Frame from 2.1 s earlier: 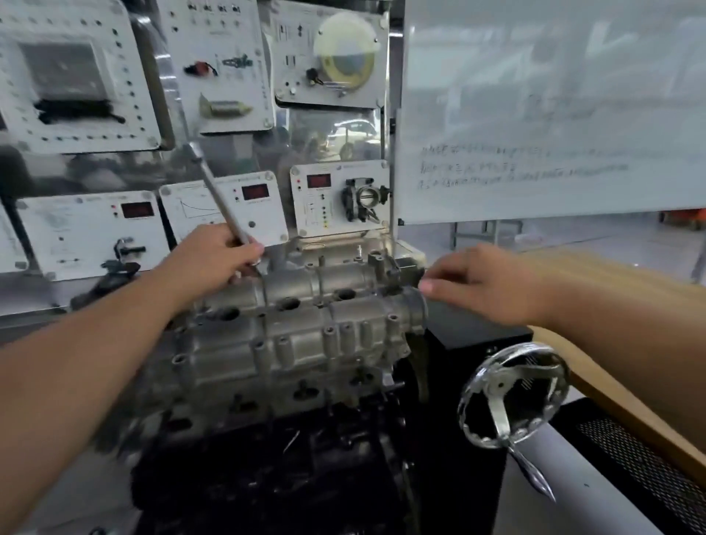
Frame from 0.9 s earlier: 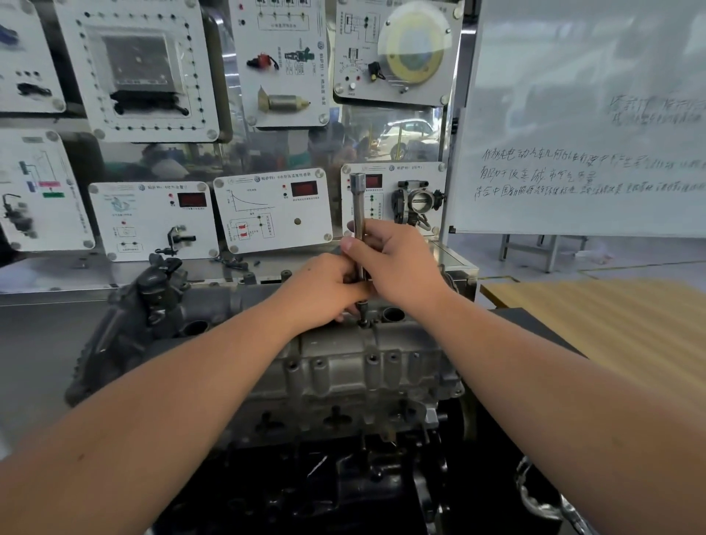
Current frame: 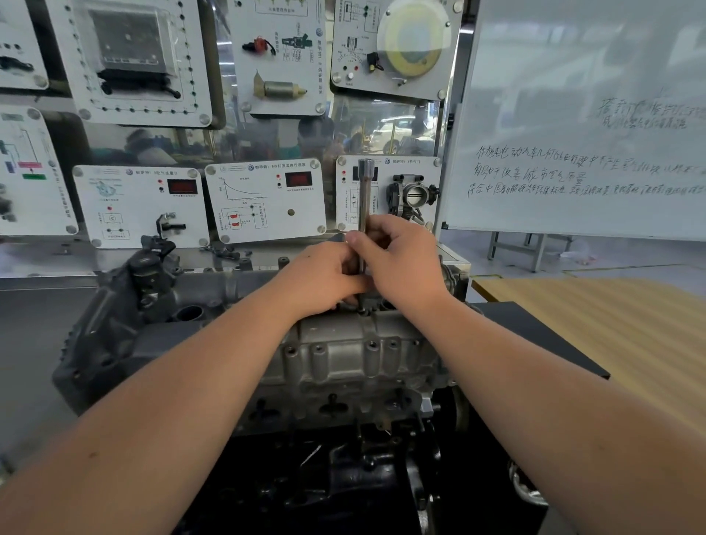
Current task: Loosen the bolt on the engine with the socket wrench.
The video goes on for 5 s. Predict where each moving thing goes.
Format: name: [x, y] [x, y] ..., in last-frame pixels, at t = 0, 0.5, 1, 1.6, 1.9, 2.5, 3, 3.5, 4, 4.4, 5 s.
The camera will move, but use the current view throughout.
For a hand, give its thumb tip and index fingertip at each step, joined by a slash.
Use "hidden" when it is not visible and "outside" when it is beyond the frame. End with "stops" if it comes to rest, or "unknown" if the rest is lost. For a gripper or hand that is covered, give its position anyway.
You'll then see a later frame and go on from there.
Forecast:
left hand: [373, 281]/[364, 278] [373, 282]/[375, 278] [368, 281]/[373, 275] [369, 276]/[371, 273] [377, 281]/[389, 259] [374, 278]/[364, 276] [376, 276]/[376, 269] [375, 280]/[376, 271] [374, 281]/[378, 271] [376, 282]/[380, 272] [375, 283]/[375, 278]
right hand: [352, 232]/[356, 243] [352, 228]/[359, 219] [350, 227]/[362, 221] [362, 226]/[371, 244] [349, 229]/[357, 213] [354, 211]/[372, 225] [351, 225]/[364, 221] [348, 225]/[362, 220] [345, 229]/[363, 216] [350, 225]/[364, 233] [341, 230]/[361, 217]

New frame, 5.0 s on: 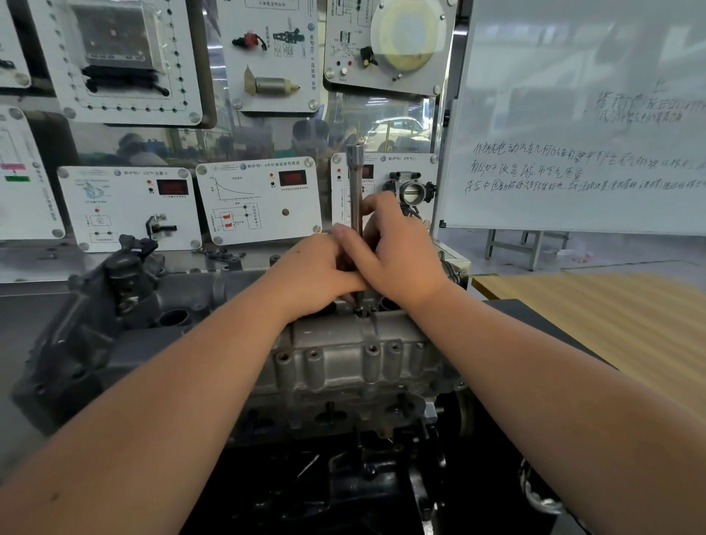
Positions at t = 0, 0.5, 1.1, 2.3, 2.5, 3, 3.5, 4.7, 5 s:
left hand: [373, 281]/[374, 276] [377, 278]/[380, 262] [370, 279]/[381, 271] [377, 277]/[384, 267] [374, 280]/[370, 275] [372, 280]/[372, 270] [371, 279]/[380, 264] [375, 277]/[380, 273] [367, 278]/[378, 276]
right hand: [336, 224]/[358, 210] [341, 223]/[365, 228] [345, 221]/[365, 230] [349, 218]/[360, 215] [345, 219]/[366, 227] [343, 224]/[360, 224] [346, 219]/[354, 204] [337, 225]/[355, 194] [355, 218]/[366, 215]

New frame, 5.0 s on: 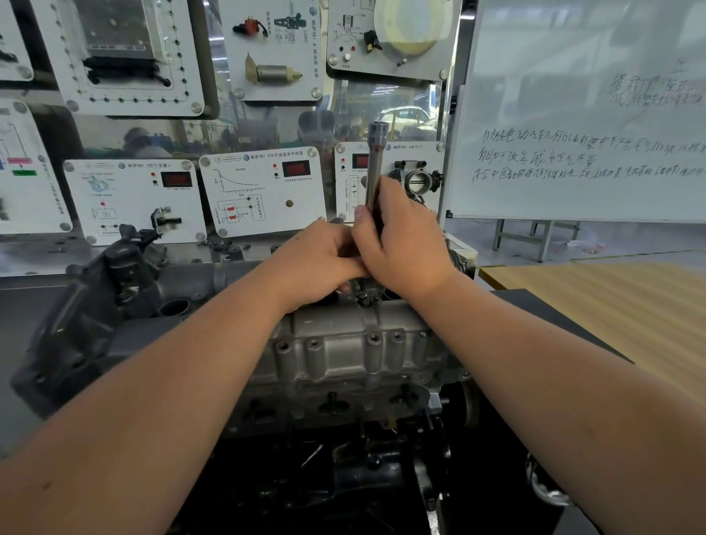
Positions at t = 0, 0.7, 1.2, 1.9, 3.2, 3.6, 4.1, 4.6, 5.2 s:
left hand: [370, 267]/[380, 264] [382, 265]/[391, 255] [383, 269]/[389, 256] [382, 263]/[389, 255] [380, 271]/[389, 257] [379, 267]/[393, 257] [382, 264]/[392, 256] [387, 267]/[394, 251] [379, 269]/[379, 264]
right hand: [357, 205]/[369, 201] [345, 206]/[362, 179] [352, 204]/[369, 207] [345, 207]/[365, 170] [348, 205]/[360, 180] [355, 205]/[361, 193] [348, 204]/[362, 179] [347, 205]/[361, 169] [350, 205]/[365, 209]

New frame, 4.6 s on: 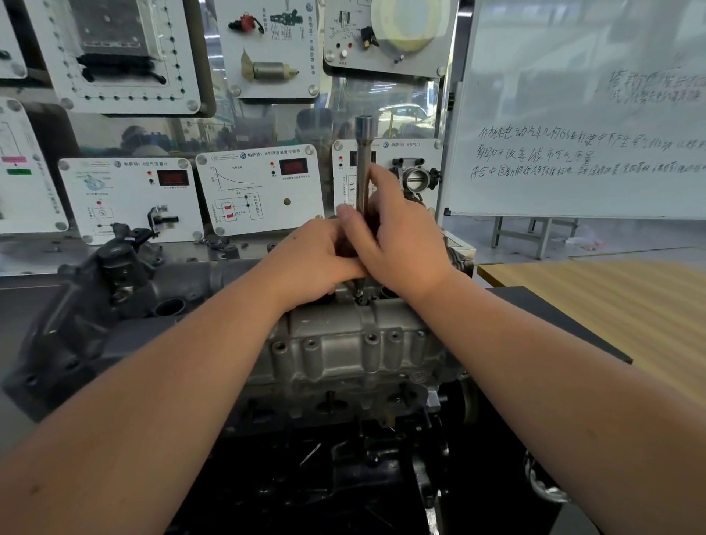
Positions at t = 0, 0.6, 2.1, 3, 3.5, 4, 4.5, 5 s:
left hand: [383, 264]/[391, 249] [376, 266]/[375, 262] [376, 263]/[389, 253] [380, 265]/[389, 250] [381, 265]/[388, 252] stops
right hand: [343, 202]/[358, 166] [346, 202]/[361, 207] [353, 202]/[363, 203] [353, 201]/[360, 196] [344, 203]/[360, 179] [338, 205]/[358, 171] [339, 206]/[362, 168] [342, 208]/[356, 174]

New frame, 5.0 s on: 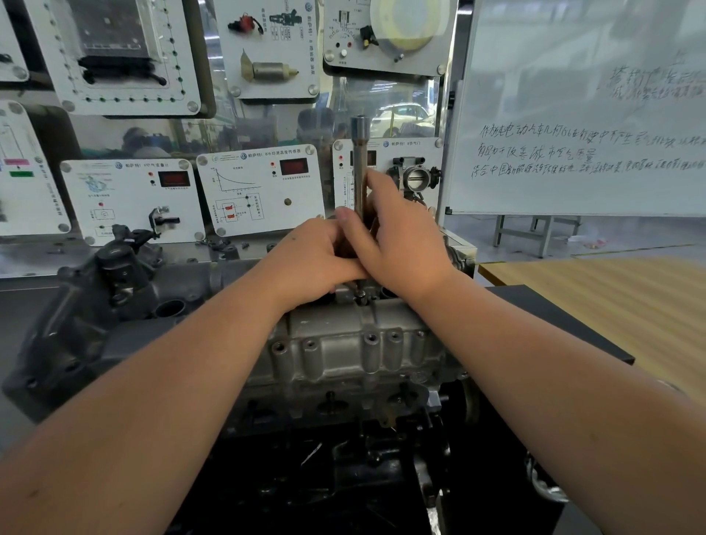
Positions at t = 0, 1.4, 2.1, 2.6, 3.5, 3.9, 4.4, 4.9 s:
long metal socket wrench: [361, 204] [361, 204] [366, 204] [360, 204] [363, 205] [364, 205] [362, 205] [320, 182]
left hand: [378, 265]/[386, 255] [380, 267]/[388, 250] [376, 265]/[388, 253] [378, 267]/[388, 251] [378, 266]/[388, 253] [375, 265]/[393, 252] [376, 263]/[393, 252] [355, 220]/[356, 232]
right hand: [341, 207]/[355, 173] [346, 203]/[356, 175] [351, 200]/[354, 168] [348, 203]/[350, 184] [345, 204]/[350, 181] [355, 204]/[356, 201] [350, 203]/[355, 197] [369, 212]/[369, 237]

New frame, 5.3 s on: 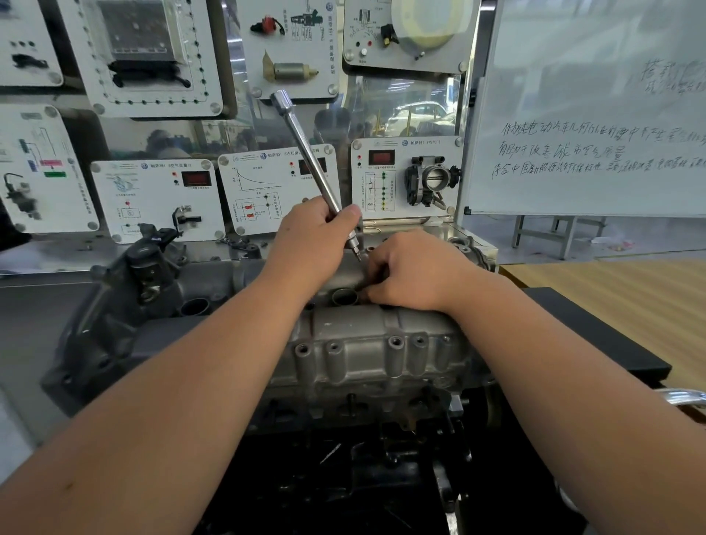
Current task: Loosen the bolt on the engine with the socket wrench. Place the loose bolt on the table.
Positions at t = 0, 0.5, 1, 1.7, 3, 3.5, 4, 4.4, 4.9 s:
long metal socket wrench: [319, 176] [326, 179] hidden hidden hidden hidden hidden [374, 196] [442, 200]
right hand: [360, 292]/[368, 288] [364, 266]/[381, 268] unknown

